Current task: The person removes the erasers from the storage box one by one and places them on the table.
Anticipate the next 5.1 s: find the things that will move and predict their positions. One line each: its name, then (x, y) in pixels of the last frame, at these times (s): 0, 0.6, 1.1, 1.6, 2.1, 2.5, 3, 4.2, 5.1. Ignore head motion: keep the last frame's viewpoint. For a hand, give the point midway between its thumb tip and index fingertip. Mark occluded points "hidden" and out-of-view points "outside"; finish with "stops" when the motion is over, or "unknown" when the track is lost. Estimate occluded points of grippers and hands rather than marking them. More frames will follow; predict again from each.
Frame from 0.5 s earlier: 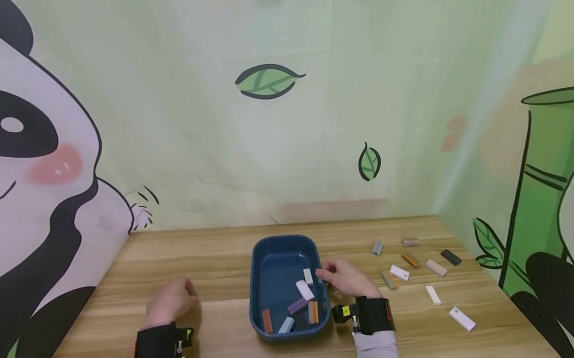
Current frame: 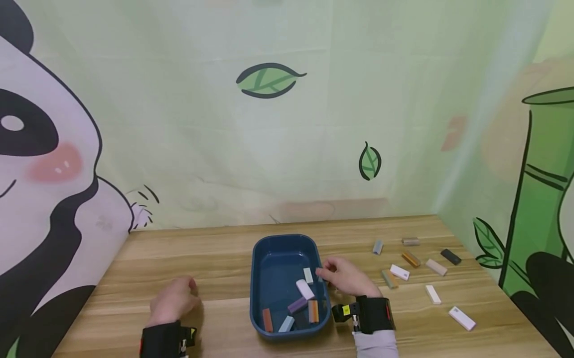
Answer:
left hand: (201, 285) (237, 269) (275, 303) (274, 306) (279, 291) (249, 265) (201, 271) (178, 278) (275, 270)

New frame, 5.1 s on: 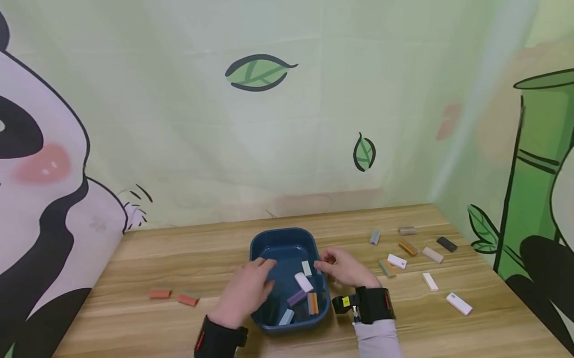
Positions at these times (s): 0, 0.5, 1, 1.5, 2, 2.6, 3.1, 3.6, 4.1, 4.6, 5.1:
light blue eraser: (287, 317) (285, 310) (283, 302) (282, 295) (231, 268) (214, 276) (220, 280) (217, 284) (214, 289) stops
left hand: (273, 265) (293, 298) (288, 303) (281, 287) (236, 262) (219, 268) (223, 274) (229, 267) (266, 267) (289, 302) (286, 302)

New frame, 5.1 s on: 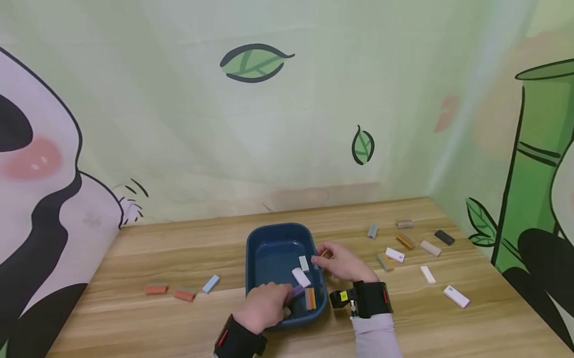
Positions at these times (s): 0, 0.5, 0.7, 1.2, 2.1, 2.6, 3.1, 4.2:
off-white eraser: (287, 311) (281, 294) (264, 280) (204, 270) (197, 273) (195, 276) stops
left hand: (284, 297) (279, 285) (266, 272) (212, 263) (202, 264) (210, 253) (274, 263) (290, 285)

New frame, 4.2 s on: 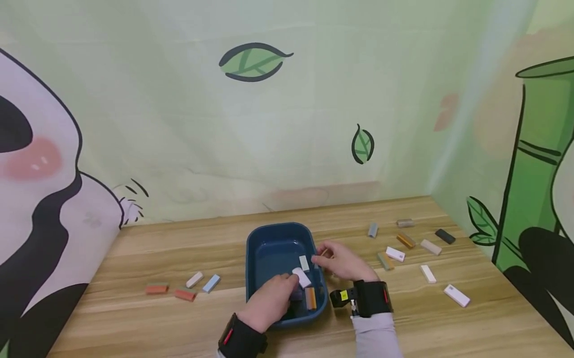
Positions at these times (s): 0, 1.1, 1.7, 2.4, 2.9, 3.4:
purple eraser: (296, 292) (211, 291) (211, 311) stops
left hand: (290, 284) (221, 279) (219, 292) (253, 265) (297, 289) (298, 299)

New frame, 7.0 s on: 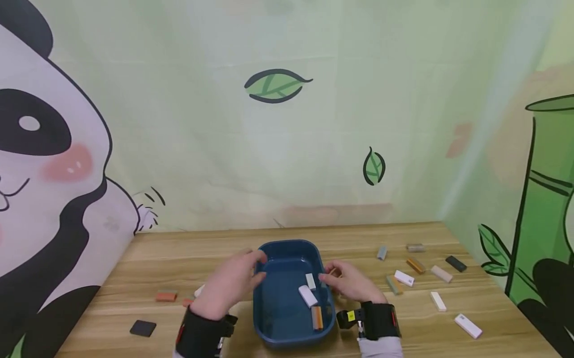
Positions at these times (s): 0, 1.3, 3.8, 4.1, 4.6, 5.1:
left hand: (265, 263) (305, 291) unknown

